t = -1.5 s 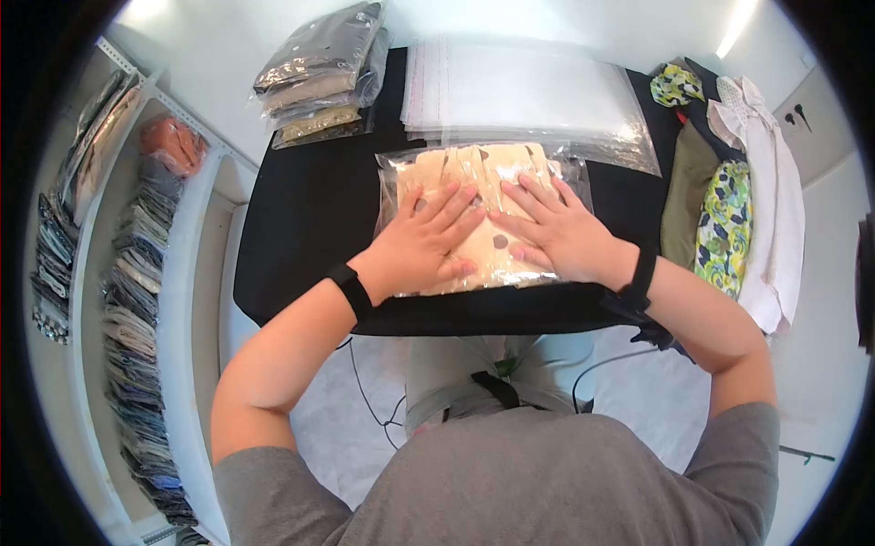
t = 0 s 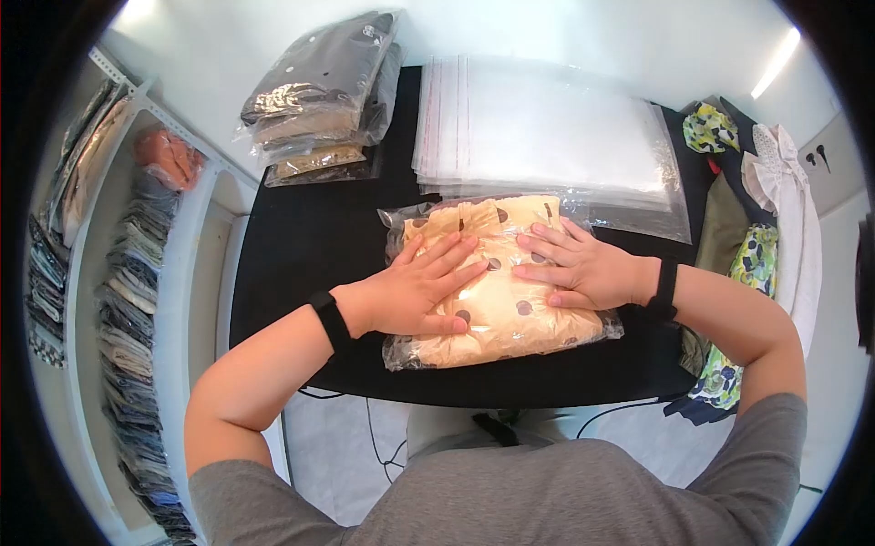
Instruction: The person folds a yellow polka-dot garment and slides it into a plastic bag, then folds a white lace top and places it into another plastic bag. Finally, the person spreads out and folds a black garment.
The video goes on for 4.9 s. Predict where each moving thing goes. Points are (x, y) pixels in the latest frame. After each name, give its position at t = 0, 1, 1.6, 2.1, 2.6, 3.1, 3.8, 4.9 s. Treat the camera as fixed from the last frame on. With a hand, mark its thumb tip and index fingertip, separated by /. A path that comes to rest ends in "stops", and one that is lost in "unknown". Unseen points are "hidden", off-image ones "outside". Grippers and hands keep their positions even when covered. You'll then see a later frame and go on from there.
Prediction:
bagged yellow polka-dot garment: (498, 283) (503, 304) (531, 336) (493, 274) (499, 322) (492, 306) (496, 311) (494, 317)
right hand: (550, 302)/(519, 273) (581, 362)/(567, 321) (645, 345)/(643, 321) (596, 299)/(578, 277) (615, 294)/(592, 312) (587, 241)/(583, 267) (606, 271)/(595, 305) (566, 369)/(567, 339)

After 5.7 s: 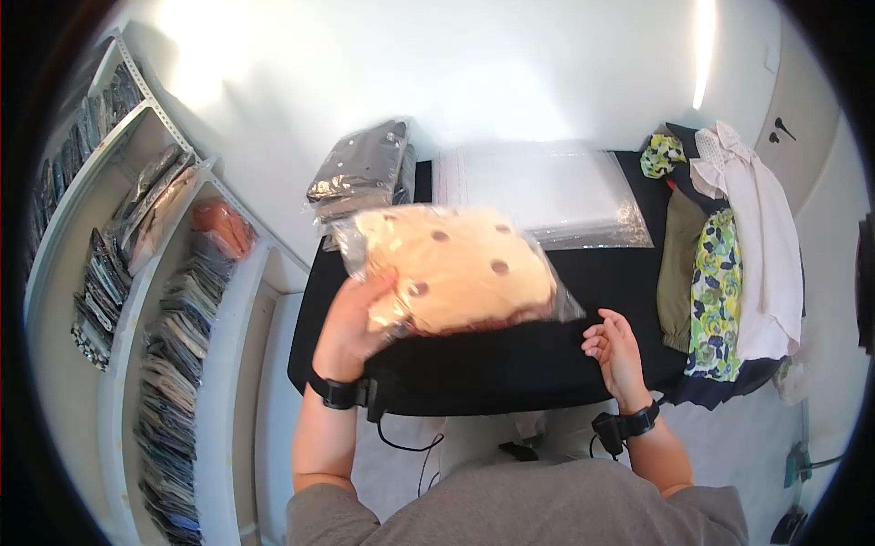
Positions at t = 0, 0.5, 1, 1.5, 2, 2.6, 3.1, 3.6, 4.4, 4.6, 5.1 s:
bagged yellow polka-dot garment: (451, 269) (349, 148) stops
white lace top: (763, 239) (763, 239) (763, 239) (763, 239) (769, 244) (750, 180) (751, 180) (579, 325) (529, 333) (509, 325) (362, 306)
left hand: (390, 272)/(404, 253) (341, 154)/(348, 152) (352, 176)/(356, 169) (363, 185)/(371, 187) (455, 246)/(459, 247) (458, 239)/(464, 241) (542, 288)/(538, 239) (398, 266)/(408, 254) (368, 290)/(371, 279) (297, 255)/(303, 238) (140, 199)/(141, 188)
right hand: (610, 319)/(600, 312) (601, 331)/(596, 318) (595, 338)/(594, 322) (592, 342)/(590, 324) (709, 208)/(716, 201) (795, 157)/(793, 162) unknown

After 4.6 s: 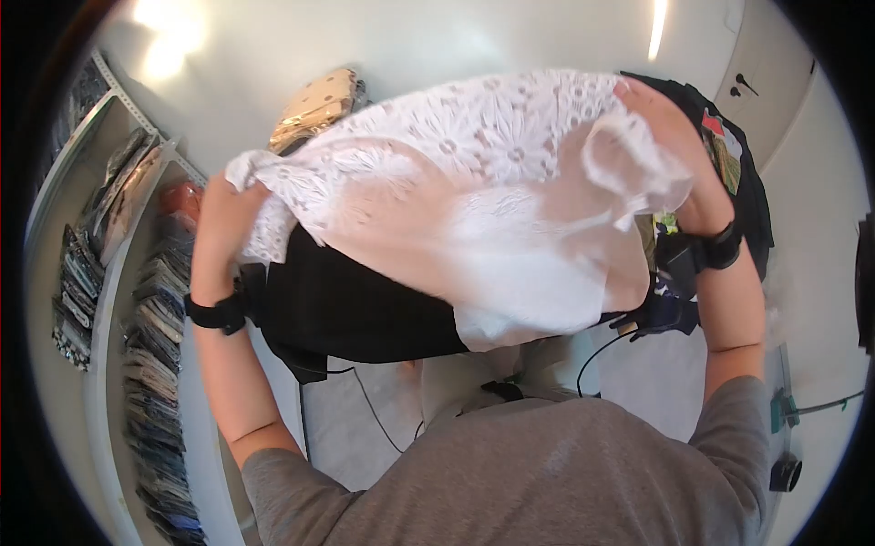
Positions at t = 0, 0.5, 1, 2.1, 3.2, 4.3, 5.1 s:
white lace top: (472, 225) (333, 189) (258, 131) (469, 234) (508, 261) (490, 216) (516, 233)
left hand: (267, 182)/(273, 167) (122, 145)/(123, 138) (125, 304)/(89, 264) (328, 293)/(347, 263) (413, 358)/(413, 346) (336, 165)/(341, 171) (325, 287)/(331, 295)
right hand: (612, 86)/(593, 98) outside outside (538, 338)/(539, 311) (695, 282)/(696, 299) (589, 65)/(599, 66) (686, 241)/(683, 242)

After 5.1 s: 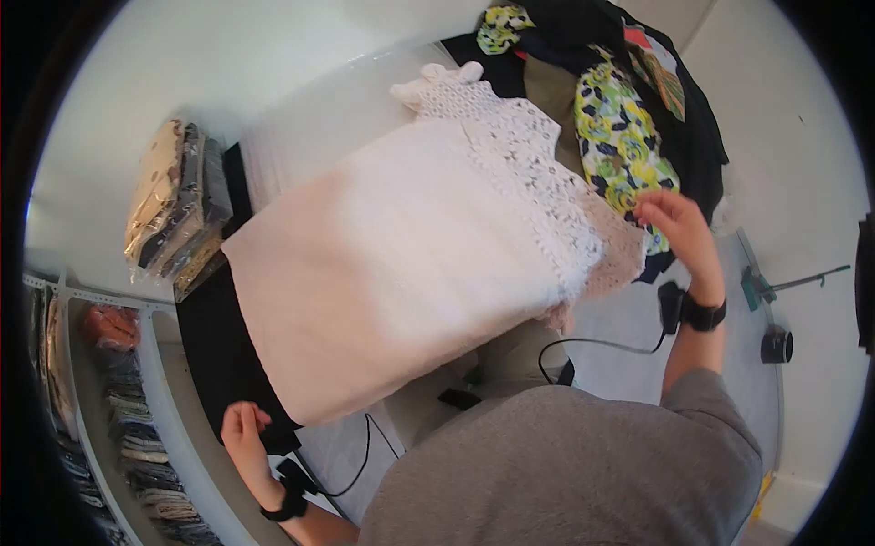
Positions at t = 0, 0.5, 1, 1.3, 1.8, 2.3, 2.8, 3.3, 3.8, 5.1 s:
white lace top: (417, 253) (423, 251) (433, 284) (424, 271) (438, 294) (419, 259) (415, 253) (409, 264) (416, 251) (430, 272)
left hand: (245, 403)/(255, 404) (324, 421)/(317, 401) (325, 438)/(316, 422) (345, 454)/(342, 443) (309, 471)/(314, 456) (237, 367)/(254, 347) (264, 365)/(274, 341) (257, 366)/(244, 336) (218, 329)/(218, 311) (250, 352)/(257, 339)
right hand: (642, 207)/(636, 204) (625, 269)/(623, 256) (621, 289)/(614, 279) (605, 312)/(593, 296) (622, 296)/(609, 287) (616, 207)/(594, 208) (581, 237)/(575, 206) (556, 254)/(544, 223) (574, 185)/(554, 162) (594, 219)/(564, 205)

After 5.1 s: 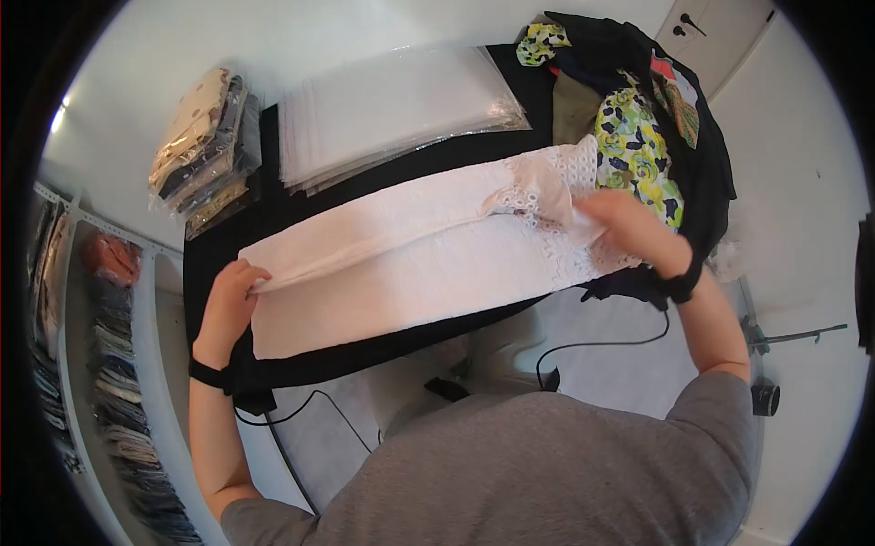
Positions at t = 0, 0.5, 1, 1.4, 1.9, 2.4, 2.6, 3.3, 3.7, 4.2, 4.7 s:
white lace top: (437, 248) (437, 251) (431, 235) (442, 240) (440, 252) (412, 263) (412, 261) (417, 265) (414, 265) (378, 273) (365, 286)
left hand: (252, 290)/(262, 278) (257, 313)/(267, 289) (509, 232)/(531, 204) (514, 281)/(526, 261) (281, 320)/(287, 283) (263, 302)/(249, 307) (264, 302)/(248, 312) (253, 296)/(243, 304) (274, 300)/(248, 309) (208, 292)/(214, 282) (204, 321)/(215, 316)
right hand: (598, 221)/(572, 203) (586, 247)/(578, 231) (585, 160)/(586, 148) (580, 222)/(580, 189) (592, 259)/(573, 232) (575, 252)/(549, 226) (534, 251)/(521, 219) (550, 253)/(546, 241) (512, 257)/(508, 224) (492, 270)/(486, 233) (415, 306)/(411, 254)

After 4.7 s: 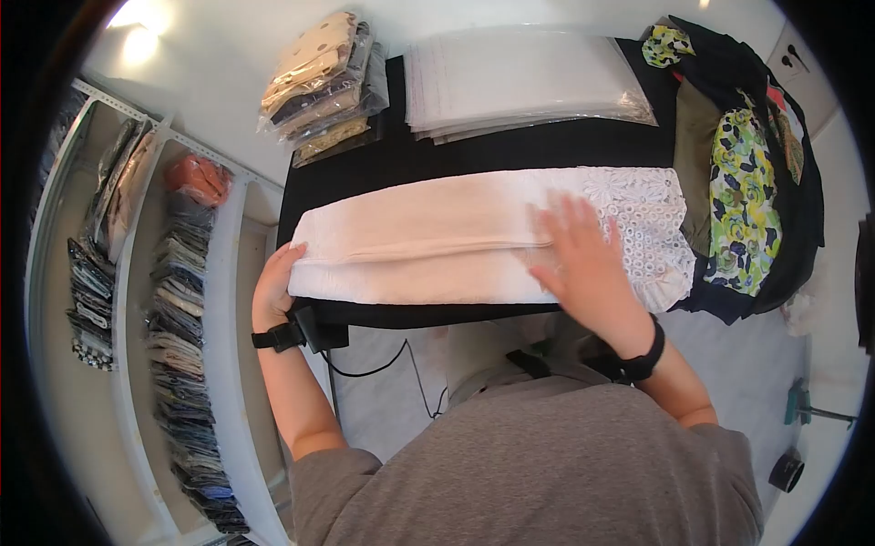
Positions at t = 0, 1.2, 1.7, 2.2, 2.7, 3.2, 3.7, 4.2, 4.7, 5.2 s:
white lace top: (485, 239) (544, 237) (550, 232) (531, 237) (569, 247) (571, 245) (562, 245) (656, 169) (562, 214) (560, 217)
left hand: (302, 244)/(313, 241) (415, 245)/(409, 231) (437, 220)/(448, 218) (450, 208)/(455, 196) (559, 223)/(564, 191) (528, 323)/(552, 271) (522, 210)/(515, 205) (593, 233)/(630, 193) (524, 313)/(553, 265) (535, 283)/(560, 257)
right hand: (534, 269)/(542, 217) (528, 221)/(538, 185) (529, 279)/(530, 245) (483, 297)/(477, 250) (622, 220)/(607, 228) (628, 227)/(627, 230) (584, 284)/(582, 247) (604, 244)/(615, 196) (616, 289)/(626, 249) (609, 273)/(600, 241)

